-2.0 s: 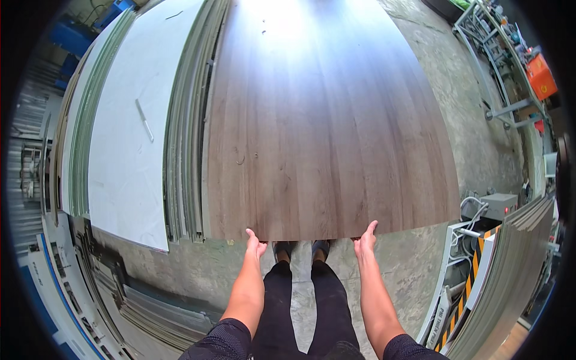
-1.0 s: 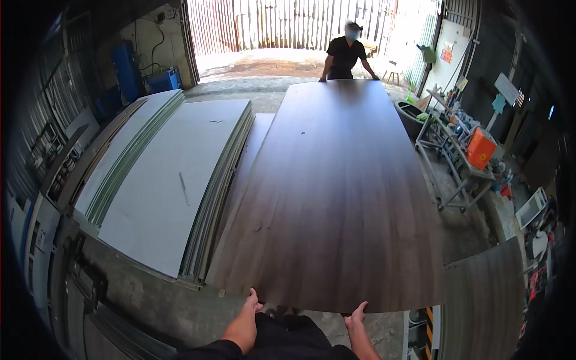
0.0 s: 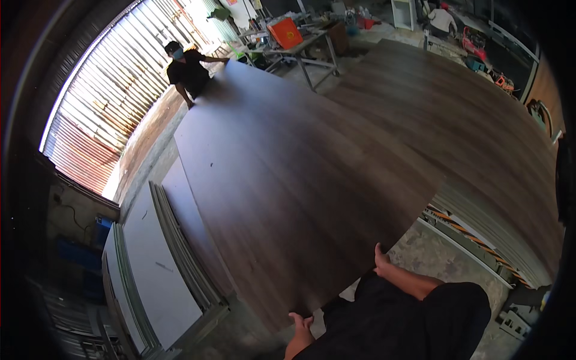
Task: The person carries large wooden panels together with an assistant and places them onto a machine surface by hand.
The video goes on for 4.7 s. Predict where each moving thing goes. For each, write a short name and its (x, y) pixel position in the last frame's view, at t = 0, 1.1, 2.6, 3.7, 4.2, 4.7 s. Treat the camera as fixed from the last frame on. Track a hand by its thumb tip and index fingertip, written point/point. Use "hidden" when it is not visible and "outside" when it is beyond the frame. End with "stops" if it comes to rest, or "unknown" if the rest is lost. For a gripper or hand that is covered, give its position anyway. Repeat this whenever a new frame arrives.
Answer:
large brown wood-grain panel: (275, 166) (422, 213) (555, 211) hidden (555, 201) (555, 201)
left hand: (291, 311)/(303, 312) (422, 347)/(426, 338) (536, 288)/(528, 290) (501, 337)/(493, 342) (499, 332)/(494, 335) outside
right hand: (378, 244)/(378, 255) (470, 335)/(465, 333) unknown

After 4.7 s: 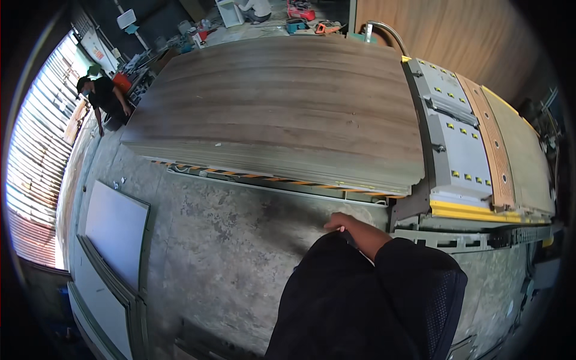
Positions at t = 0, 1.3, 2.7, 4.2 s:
large brown wood-grain panel: (117, 229) (117, 229) (117, 229) (135, 257)
left hand: (286, 301)/(287, 303) (196, 289)/(212, 284) (122, 292)/(126, 295) (133, 276)/(139, 274)
right hand: (324, 226)/(337, 228) (134, 216)/(140, 214) (97, 243)/(100, 243) (137, 240)/(141, 243)

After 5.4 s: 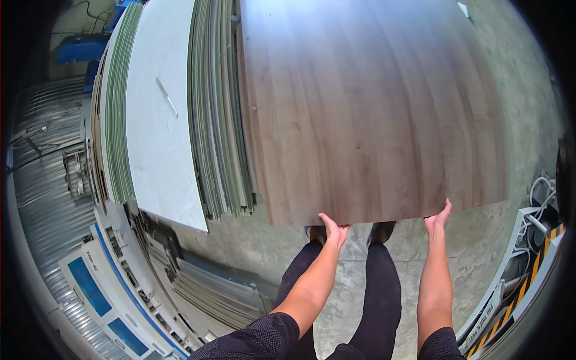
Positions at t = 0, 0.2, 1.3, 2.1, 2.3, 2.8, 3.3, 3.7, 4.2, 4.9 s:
large brown wood-grain panel: (360, 72) (380, 53) outside hidden hidden hidden hidden hidden hidden hidden
left hand: (320, 212)/(337, 210) (318, 215)/(337, 212) (299, 257)/(328, 248) (274, 279)/(294, 267) (270, 276)/(285, 258) (324, 341)/(332, 324) outside/(366, 353) outside outside outside
right hand: (449, 198)/(439, 192) (451, 202)/(442, 198) (480, 251)/(465, 238) (482, 293)/(462, 282) (488, 305)/(471, 291) (509, 339)/(497, 322) outside unknown

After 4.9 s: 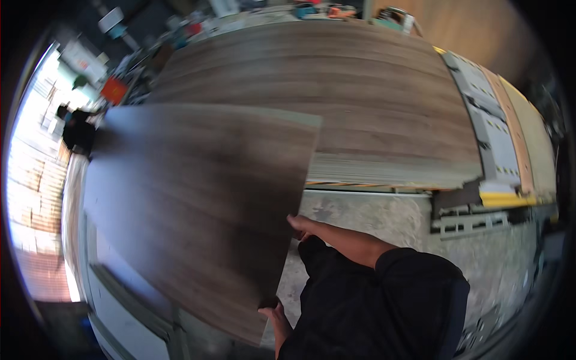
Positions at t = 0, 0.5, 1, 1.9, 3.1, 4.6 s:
large brown wood-grain panel: (176, 189) (203, 179) (213, 174) (223, 177) (326, 136) (392, 109)
left hand: (256, 298)/(261, 287) (285, 320)/(290, 310) (309, 313)/(311, 305) (313, 305)/(313, 302) (432, 212)/(435, 209) (439, 233)/(435, 225)
right hand: (300, 204)/(301, 219) (307, 106)/(303, 104) (311, 83)/(297, 83) (434, 286)/(436, 287) (418, 242)/(413, 253) (472, 210)/(468, 223)

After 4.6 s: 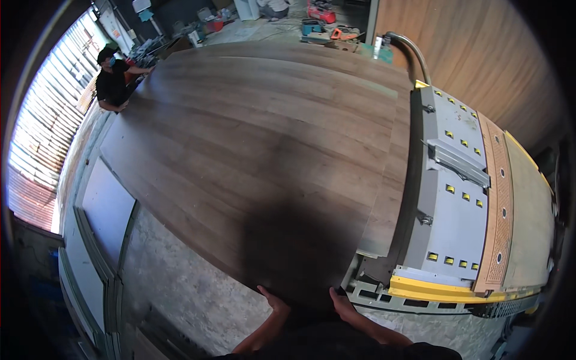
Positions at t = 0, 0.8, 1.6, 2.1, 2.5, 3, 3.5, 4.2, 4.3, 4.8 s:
large brown wood-grain panel: (243, 148) (259, 123) (234, 119) (256, 86) stops
left hand: (259, 289)/(273, 280) (308, 237)/(322, 239) (297, 255)/(295, 249) (210, 292)/(217, 303) (180, 292)/(193, 298) (137, 276)/(149, 277) (51, 240)/(51, 227) (41, 231)/(41, 228) (42, 232)/(42, 230) (61, 238)/(63, 236)
right hand: (334, 286)/(330, 297) (346, 228)/(364, 214) (354, 215)/(374, 205) (309, 198)/(316, 199) (198, 233)/(201, 240) (122, 211)/(126, 208) (132, 213)/(136, 211) (84, 225)/(86, 223) (76, 231)/(79, 231) (84, 236)/(87, 235)

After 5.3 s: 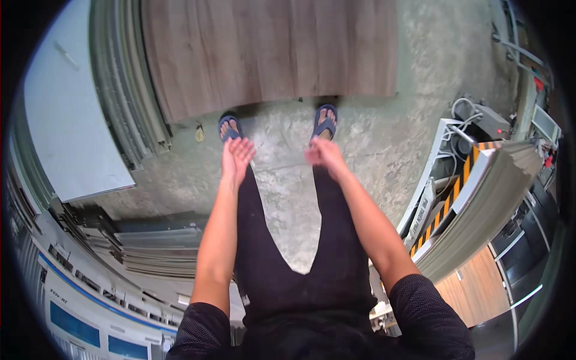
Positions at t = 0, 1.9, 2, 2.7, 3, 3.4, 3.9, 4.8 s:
large brown wood-grain panel: (270, 31) (259, 80) (272, 78) (277, 77) (282, 67) (297, 31) (297, 51) outside
left hand: (228, 138)/(240, 138) (168, 107)/(159, 121) (165, 105)/(158, 119) (173, 110)/(170, 123) (186, 110)/(181, 121) (240, 174)/(225, 176) (314, 126)/(313, 132) (293, 94)/(300, 89)
right hand: (316, 138)/(310, 144) (321, 118)/(319, 128) (324, 117)/(322, 127) (341, 101)/(336, 111) (346, 126)/(349, 137) (382, 138)/(382, 140) (405, 75)/(403, 84) (448, 105)/(443, 104)

